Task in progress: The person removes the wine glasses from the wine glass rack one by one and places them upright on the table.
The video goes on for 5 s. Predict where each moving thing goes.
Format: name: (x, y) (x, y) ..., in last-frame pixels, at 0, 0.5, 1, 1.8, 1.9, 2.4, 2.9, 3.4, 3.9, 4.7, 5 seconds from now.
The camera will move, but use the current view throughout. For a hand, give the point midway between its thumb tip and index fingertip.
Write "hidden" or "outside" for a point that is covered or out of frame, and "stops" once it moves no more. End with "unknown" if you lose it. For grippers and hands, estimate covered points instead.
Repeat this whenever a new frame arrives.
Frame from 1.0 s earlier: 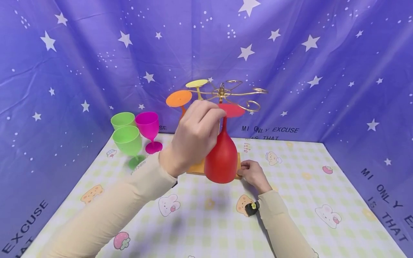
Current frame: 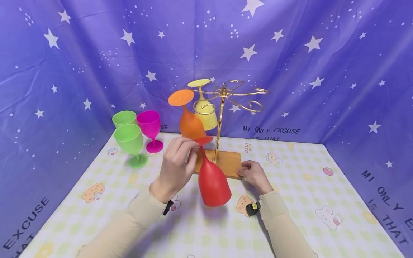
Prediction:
red plastic wine glass: (212, 178) (213, 185) (214, 181) (221, 176) (221, 176) (228, 175) (240, 170) (262, 154) (272, 141) (274, 131) (277, 131)
left hand: (200, 147) (194, 156) (191, 160) (196, 168) (196, 169) (203, 174) (203, 170) (195, 163) (193, 165) stops
right hand: (245, 169) (247, 168) (253, 169) (240, 191) (239, 192) (241, 192) (253, 183) (274, 162) (284, 143) (283, 127) (287, 128)

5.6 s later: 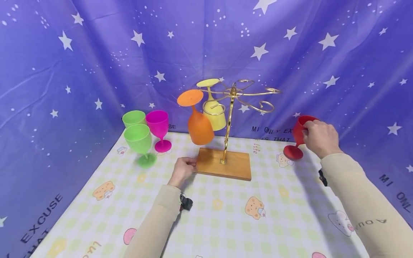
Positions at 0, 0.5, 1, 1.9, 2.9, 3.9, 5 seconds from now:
left hand: (202, 167) (202, 166) (202, 167) (202, 167) (201, 167) (201, 167) (188, 134)
right hand: (312, 129) (314, 131) (314, 132) (293, 133) (265, 158) (254, 168) (255, 171)

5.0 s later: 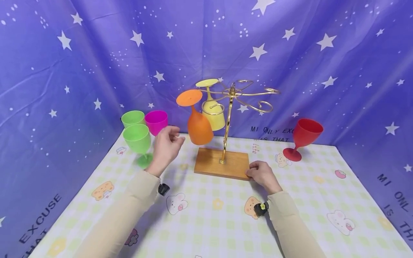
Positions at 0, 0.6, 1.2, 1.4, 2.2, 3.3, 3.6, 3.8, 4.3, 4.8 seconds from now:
orange plastic wine glass: (198, 123) (198, 123) (192, 125) (191, 122) (200, 123) (199, 134) (197, 138) (194, 142) (199, 150) (204, 158)
left hand: (187, 134) (186, 106) (187, 98) (188, 94) (196, 92) (194, 100) (187, 105) (183, 109) (179, 123) (181, 135)

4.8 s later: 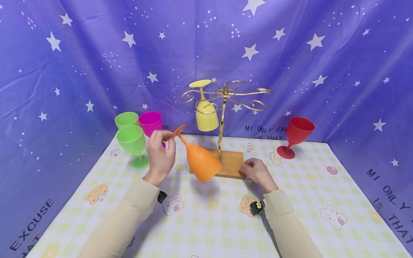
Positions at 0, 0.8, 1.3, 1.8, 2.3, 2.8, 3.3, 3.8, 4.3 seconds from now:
orange plastic wine glass: (199, 158) (203, 162) (207, 159) (211, 158) (219, 157) (233, 157) (248, 149) (260, 139) (264, 133)
left hand: (176, 136) (177, 149) (183, 154) (188, 161) (196, 164) (198, 163) (196, 162) stops
right hand: (248, 166) (231, 163) (219, 179) (223, 174) (232, 168) (246, 169) (259, 157) (271, 141) (276, 133)

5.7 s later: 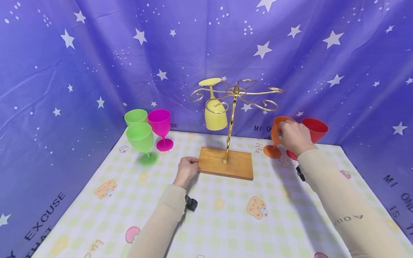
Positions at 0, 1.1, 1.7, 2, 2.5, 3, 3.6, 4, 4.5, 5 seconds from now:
left hand: (203, 165) (204, 165) (204, 165) (204, 165) (203, 165) (205, 166) (205, 166) (204, 166) (202, 162) (200, 119)
right hand: (286, 133) (279, 138) (272, 150) (270, 155) (265, 162) (260, 165) (258, 167) (257, 171) stops

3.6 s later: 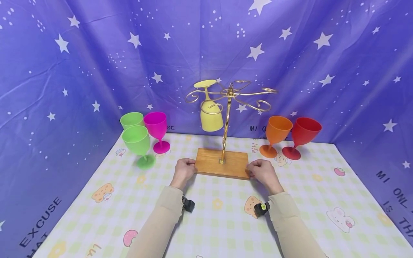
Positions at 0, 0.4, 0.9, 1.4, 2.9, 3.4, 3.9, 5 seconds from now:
yellow plastic wine glass: (210, 111) (210, 111) (210, 111) (210, 111) (208, 110) (200, 111) (203, 107) (203, 112)
left hand: (201, 167) (201, 167) (199, 163) (195, 120) (199, 85) (194, 81) (198, 78) (197, 81)

